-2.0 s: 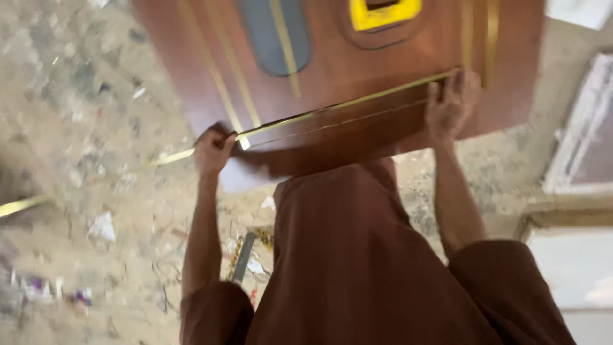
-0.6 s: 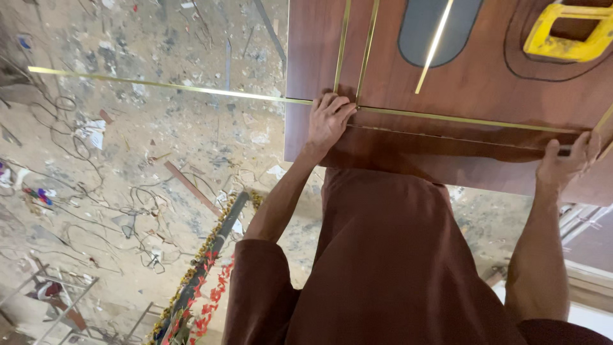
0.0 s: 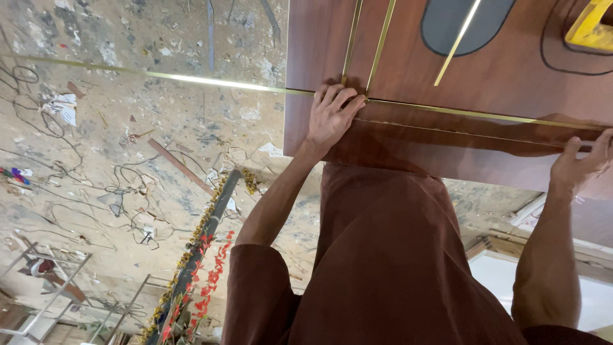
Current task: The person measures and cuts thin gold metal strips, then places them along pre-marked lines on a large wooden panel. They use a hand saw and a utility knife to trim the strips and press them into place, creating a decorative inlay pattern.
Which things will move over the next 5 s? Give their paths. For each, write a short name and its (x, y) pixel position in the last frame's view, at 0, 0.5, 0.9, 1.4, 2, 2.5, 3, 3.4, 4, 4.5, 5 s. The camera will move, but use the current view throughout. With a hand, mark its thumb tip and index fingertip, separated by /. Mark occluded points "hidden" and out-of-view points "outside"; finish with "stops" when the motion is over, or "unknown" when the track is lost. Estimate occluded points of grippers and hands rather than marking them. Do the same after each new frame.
long thin gold metal strip: (303, 92) (305, 99) (306, 102) (305, 105) (302, 104) (281, 102) (274, 99) (275, 96) (285, 93) (299, 90) (302, 85)
left hand: (362, 103)/(362, 96) (362, 107)/(365, 99) (360, 112)/(369, 102) (367, 110)/(367, 105) (358, 114)/(364, 108) (341, 108)/(341, 105) (331, 106)/(331, 101) (336, 103)/(337, 99) (346, 102)/(348, 97) (355, 100)/(357, 94) (355, 98)/(357, 90)
right hand: (576, 144)/outside (581, 141)/(609, 142) (586, 141)/(596, 156) (594, 143)/(588, 143) unknown

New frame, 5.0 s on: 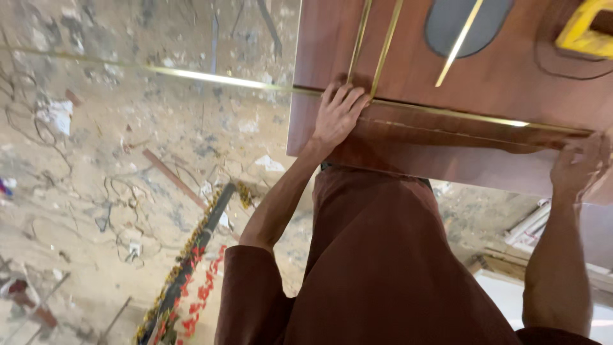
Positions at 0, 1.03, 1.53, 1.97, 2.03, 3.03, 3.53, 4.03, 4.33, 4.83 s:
long thin gold metal strip: (308, 92) (403, 168) (462, 168) (490, 179) (488, 182) (482, 194) (478, 196) (476, 197) stops
hacksaw with yellow handle and red frame: (589, 27) outside outside outside outside outside stops
left hand: (362, 104)/(366, 96) (438, 172)/(448, 165) (516, 187)/(534, 183) (548, 194)/(560, 190) (551, 195)/(561, 192) (565, 215)/(571, 212) stops

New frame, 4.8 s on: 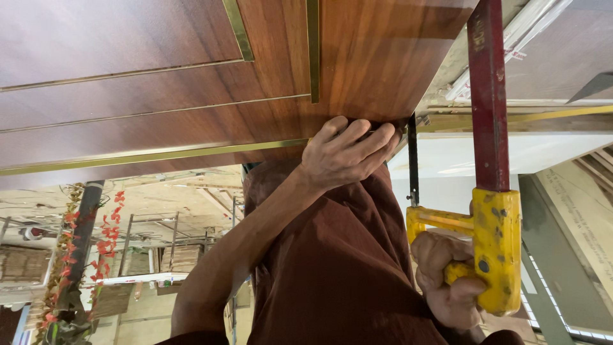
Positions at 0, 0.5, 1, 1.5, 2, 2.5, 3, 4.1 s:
long thin gold metal strip: (230, 149) (230, 149) (231, 150) (232, 151) (232, 147) (236, 138) (240, 137) (255, 130)
hacksaw with yellow handle and red frame: (472, 144) (472, 142) (471, 141) (470, 140) (463, 134) (464, 120) (475, 130) (464, 128)
left hand: (388, 141)/(393, 134) (389, 140)/(389, 137) (388, 140)/(390, 137) (389, 141)/(391, 137) (386, 136)/(394, 130) (389, 129)/(394, 122) (389, 130)/(396, 123) (385, 121)/(392, 118)
right hand: (484, 290)/(435, 281) (481, 284)/(437, 282) (488, 289)/(439, 285) (486, 287)/(437, 281) (468, 261)/(433, 245) (481, 242)/(442, 256) (497, 256)/(447, 268) (480, 247)/(436, 258)

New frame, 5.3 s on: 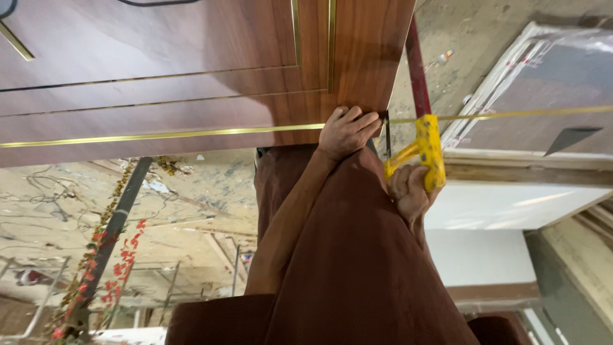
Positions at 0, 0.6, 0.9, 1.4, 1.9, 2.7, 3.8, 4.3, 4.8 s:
long thin gold metal strip: (287, 128) (292, 128) (291, 128) (289, 124) (288, 123) (291, 123) (296, 116) (288, 94) (274, 115)
hacksaw with yellow handle and red frame: (412, 105) (414, 109) (412, 125) (411, 110) (410, 107) (410, 106) (446, 133) outside outside
left hand: (374, 125)/(377, 119) (374, 125)/(376, 121) (372, 125)/(374, 120) (369, 122)/(371, 120) (369, 123)/(373, 117) (365, 122)/(369, 116) (370, 113)/(371, 110) (371, 93)/(365, 87) (339, 114)/(356, 105)
right hand: (423, 174)/(411, 171) (430, 175)/(414, 189) (422, 186)/(408, 204) (416, 158)/(409, 179) (415, 160)/(405, 185) (406, 153)/(402, 167) (469, 239)/(443, 244) outside outside

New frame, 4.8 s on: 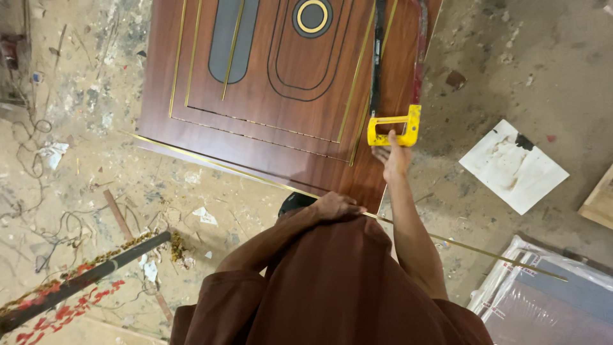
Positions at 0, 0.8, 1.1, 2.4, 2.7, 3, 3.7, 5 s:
long thin gold metal strip: (314, 196) (231, 209) (220, 215) (243, 207) (269, 204) (291, 189) (328, 196) (319, 200)
hacksaw with yellow handle and red frame: (397, 67) (385, 119) (385, 119) (385, 119) (398, 77) (418, 85) (457, 184) (403, 189)
left hand: (357, 212)/(371, 210) (289, 240)/(296, 236) (279, 249)/(286, 246) (304, 242)/(310, 238) (320, 233)/(327, 230) (343, 217)/(350, 215) (375, 215)/(379, 210) (378, 218)/(381, 215)
right hand: (394, 127)/(391, 129) (314, 249)/(314, 240) (307, 256)/(304, 247) (407, 124)/(425, 138) (421, 120)/(431, 116) (449, 122)/(453, 115) (465, 266)/(464, 285) (411, 232)/(402, 246)

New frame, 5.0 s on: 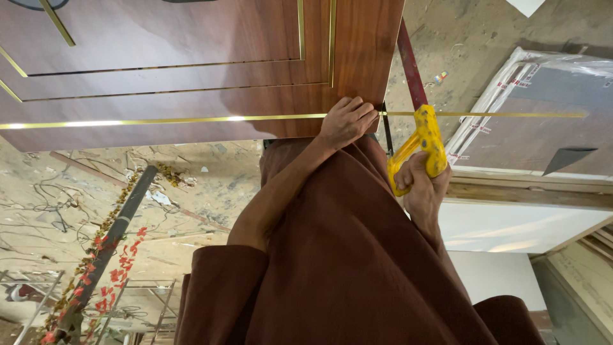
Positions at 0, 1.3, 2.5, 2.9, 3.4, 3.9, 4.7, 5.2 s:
long thin gold metal strip: (292, 117) (292, 115) (304, 132) (294, 131) (276, 134) (228, 135) (201, 208) (224, 233)
hacksaw with yellow handle and red frame: (410, 103) (411, 111) (415, 105) (541, 66) outside outside hidden hidden
left hand: (371, 117)/(374, 112) (373, 117)/(371, 116) (374, 134)/(378, 127) (373, 135)/(367, 133) (350, 138)/(340, 134) (314, 128)/(302, 119) (285, 207)/(288, 201) (297, 243)/(308, 242)
right hand: (423, 151)/(413, 170) (429, 170)/(422, 176) (448, 202)/(410, 188) (530, 187)/(498, 164) outside (373, 39)/(369, 35) (303, 203)/(297, 197) (316, 233)/(312, 226)

